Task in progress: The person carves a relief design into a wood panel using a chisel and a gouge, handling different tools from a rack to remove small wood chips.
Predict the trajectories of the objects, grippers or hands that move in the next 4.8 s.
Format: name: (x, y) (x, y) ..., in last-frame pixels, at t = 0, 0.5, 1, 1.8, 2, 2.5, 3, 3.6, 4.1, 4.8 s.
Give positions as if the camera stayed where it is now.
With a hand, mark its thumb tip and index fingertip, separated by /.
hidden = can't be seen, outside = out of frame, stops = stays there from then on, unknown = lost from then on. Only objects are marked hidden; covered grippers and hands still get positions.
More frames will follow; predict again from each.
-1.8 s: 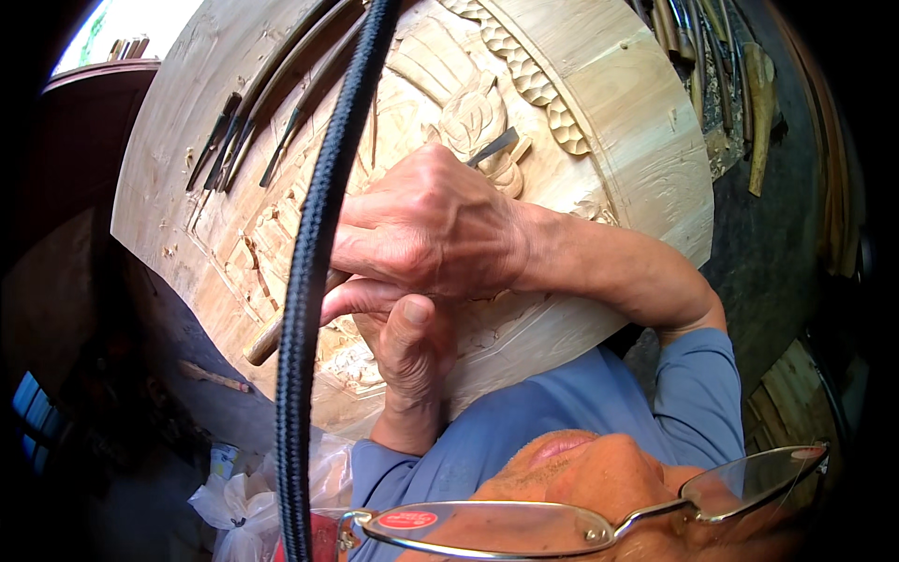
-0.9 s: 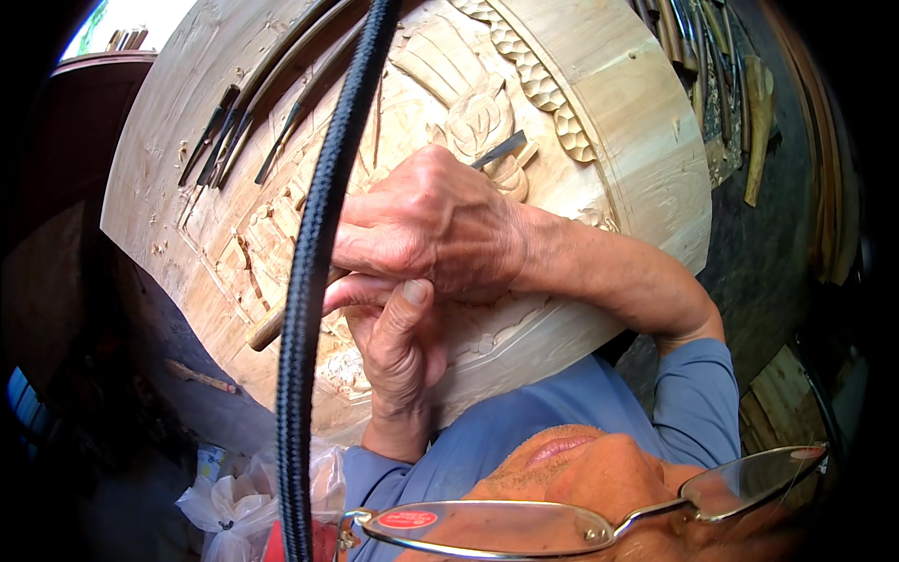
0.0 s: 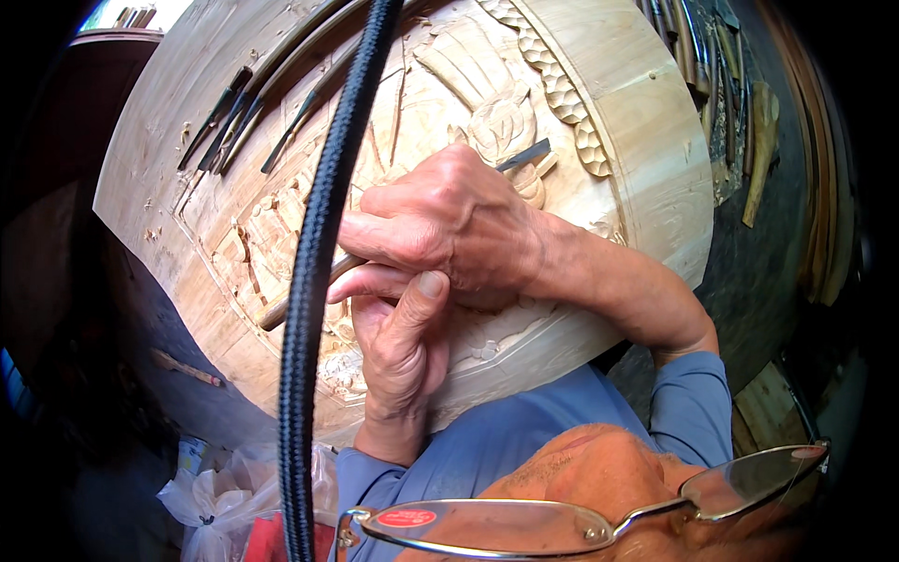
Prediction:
flat chisel with wooden handle: (403, 232) (408, 230) (408, 229) (419, 212) (461, 163) (785, 166) (635, 265) (625, 269) stops
left hand: (430, 283)/(385, 211) (423, 291)/(375, 212) (424, 283)/(382, 211) (434, 268)/(400, 199) (415, 290)/(397, 196) (588, 361)/(548, 265) (612, 344)/(599, 256) (623, 361)/(610, 232) (623, 356)/(609, 224) (618, 368)/(609, 226)
right hand: (346, 301)/(383, 241) (347, 306)/(391, 242) (345, 299)/(384, 241) (349, 280)/(391, 225) (362, 186)/(416, 159) unknown

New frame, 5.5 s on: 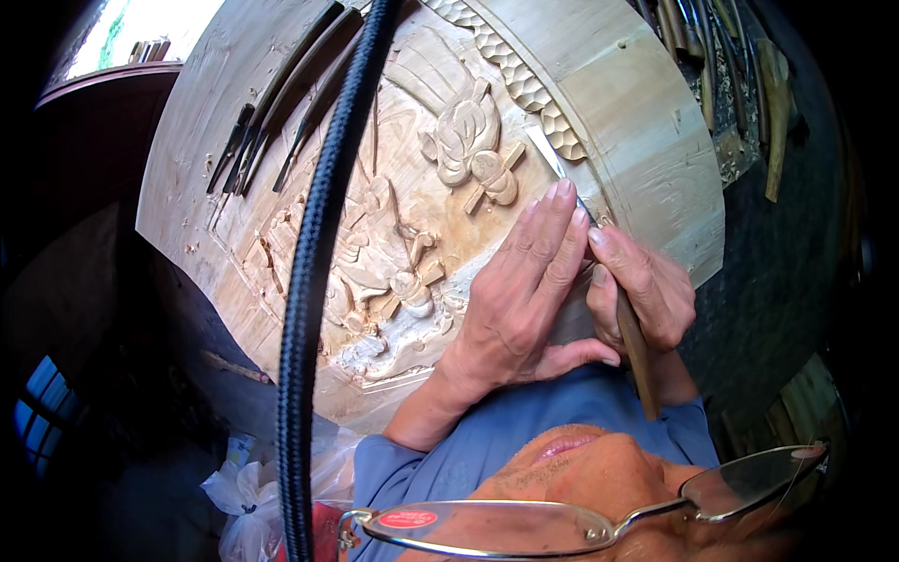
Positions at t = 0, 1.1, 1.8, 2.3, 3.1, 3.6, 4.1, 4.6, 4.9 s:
flat chisel with wooden handle: (605, 253) (607, 247) (605, 244) (680, 221) (607, 272) (613, 280) (619, 266) stops
left hand: (614, 354)/(585, 205) (620, 347)/(585, 196) (617, 345)/(583, 204) (613, 338)/(593, 265) (603, 321)/(555, 200) (611, 343)/(559, 201) (618, 336)/(566, 199) (620, 339)/(567, 196) (620, 346)/(569, 206)
right hand: (599, 254)/(600, 227) (601, 246)/(603, 221) (598, 249)/(601, 227) (671, 261)/(683, 215) (598, 279)/(605, 245) (614, 277)/(608, 245) stops

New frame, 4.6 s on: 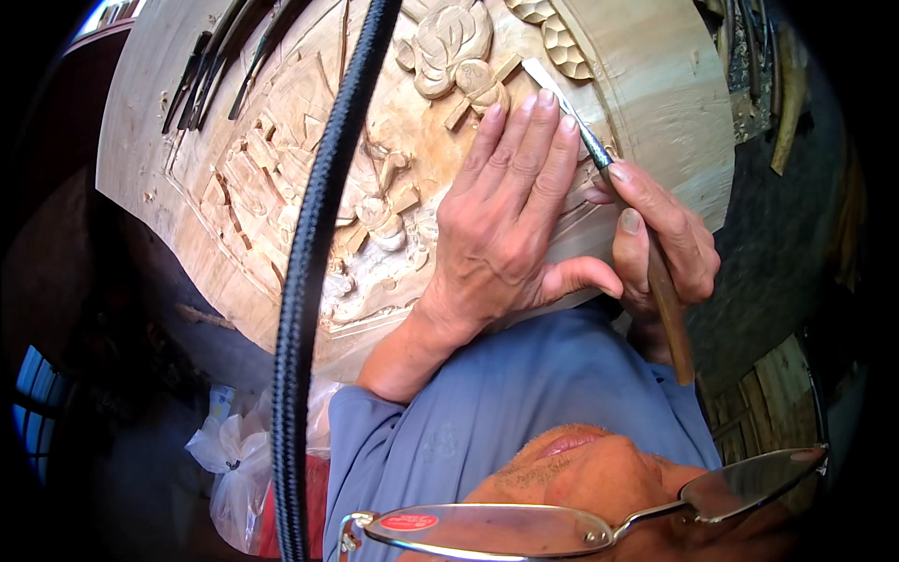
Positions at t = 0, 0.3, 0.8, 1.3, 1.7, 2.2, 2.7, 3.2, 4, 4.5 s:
flat chisel with wooden handle: (624, 200) (626, 206) (611, 217) (614, 214) (633, 197) (631, 201) (632, 199) (656, 173) (643, 193) (637, 195)
left hand: (621, 287)/(568, 120) (620, 295)/(570, 130) (615, 304)/(565, 130) (612, 292)/(566, 132) (615, 278)/(574, 125) (614, 282)/(573, 130) (617, 271)/(576, 123) (621, 253)/(579, 112) (621, 275)/(577, 121) (624, 273)/(571, 119)
right hand: (627, 208)/(624, 171) (624, 215)/(621, 175) (613, 218)/(610, 181) (618, 211)/(615, 175) (642, 199)/(626, 165) (631, 204)/(627, 171) (637, 198)/(627, 164) (657, 168)/(644, 138) (644, 194)/(634, 161) (639, 190)/(629, 159)

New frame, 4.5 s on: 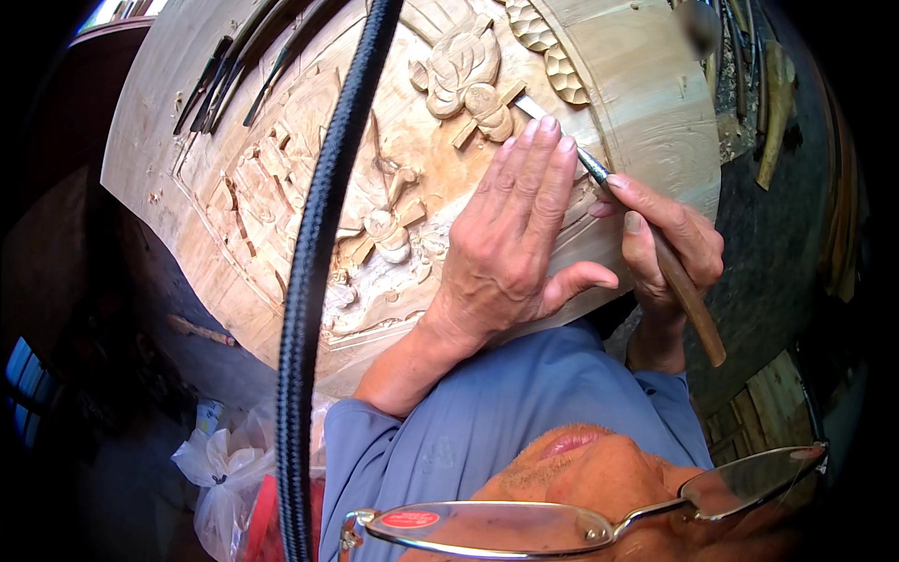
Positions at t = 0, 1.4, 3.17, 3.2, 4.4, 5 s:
flat chisel with wooden handle: (629, 211) (650, 177) (640, 204) (640, 204) (654, 123) (661, 83)
left hand: (618, 285)/(569, 140) (612, 282)/(585, 148) (613, 290)/(571, 146) (613, 290)/(572, 147) (618, 288)/(594, 162) (614, 280)/(593, 166)
right hand: (631, 207)/(622, 177) (647, 188)/(632, 155) (639, 200)/(632, 169) (641, 199)/(633, 167) (664, 137)/(642, 103) (678, 88)/(644, 68)

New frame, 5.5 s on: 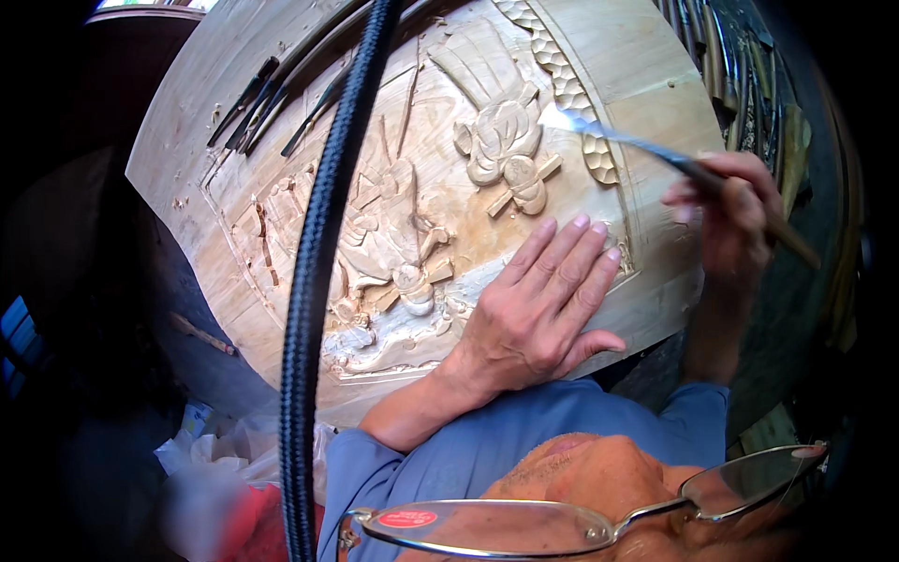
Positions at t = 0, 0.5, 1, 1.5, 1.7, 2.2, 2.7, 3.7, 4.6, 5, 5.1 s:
flat chisel with wooden handle: (695, 169) (745, 209) (747, 212) (738, 213) (736, 212) (750, 211) (742, 277) (752, 117) (643, 338) stops
left hand: (620, 344)/(613, 252) (613, 332)/(608, 268) (622, 375)/(616, 338) (619, 405)/(610, 359) (617, 402)/(607, 360) (622, 365)/(613, 355) (601, 369)/(596, 361) (625, 333)/(640, 322) (633, 414)/(634, 284) (641, 415)/(638, 283) (644, 410)/(639, 283)
right hand: (739, 184)/(701, 150) (755, 217)/(747, 180) (744, 201)/(744, 169) (742, 230)/(739, 195) (740, 229)/(738, 195) (748, 202)/(747, 167) (743, 270)/(748, 235) (739, 86)/(707, 48) (630, 375)/(652, 316) (646, 370)/(646, 316) (647, 368)/(648, 316)

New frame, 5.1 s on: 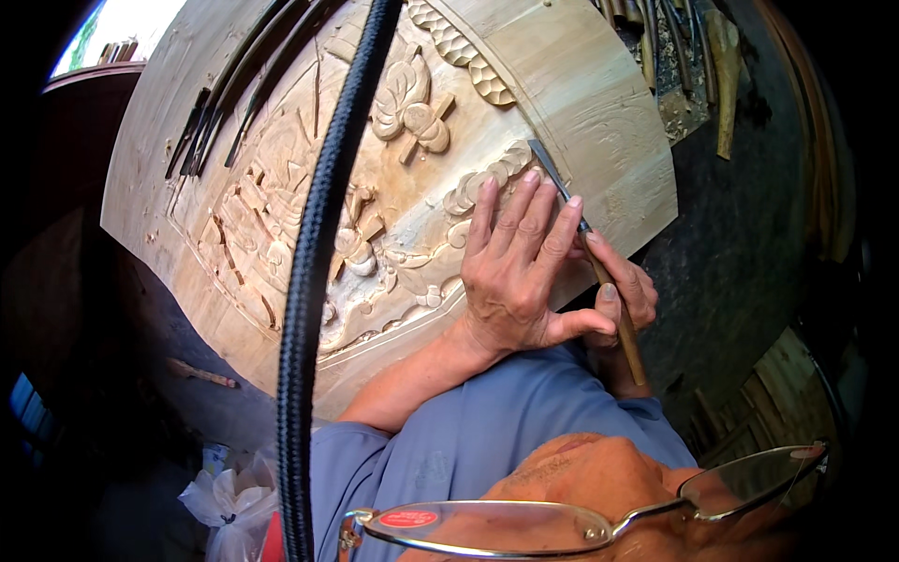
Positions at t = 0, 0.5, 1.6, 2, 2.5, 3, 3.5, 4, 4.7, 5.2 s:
flat chisel with wooden handle: (594, 256) (595, 249) (602, 239) (587, 218) (596, 228) (599, 224) (602, 221) (598, 224) (597, 219) (678, 245)
left hand: (617, 328)/(573, 199) (621, 320)/(568, 200) (626, 318)/(573, 200) (625, 305)/(564, 190) (622, 308)/(568, 198) (623, 300)/(571, 195) (622, 306)/(569, 192) (620, 305)/(567, 193) (620, 305)/(564, 189) (611, 313)/(574, 219)
right hand: (609, 284)/(595, 232) (609, 274)/(593, 232) (614, 262)/(595, 224) (599, 245)/(582, 210) (608, 249)/(590, 210) (612, 249)/(592, 211) (611, 246)/(590, 205) (610, 248)/(589, 206) (606, 243)/(585, 200) (681, 274)/(683, 209)

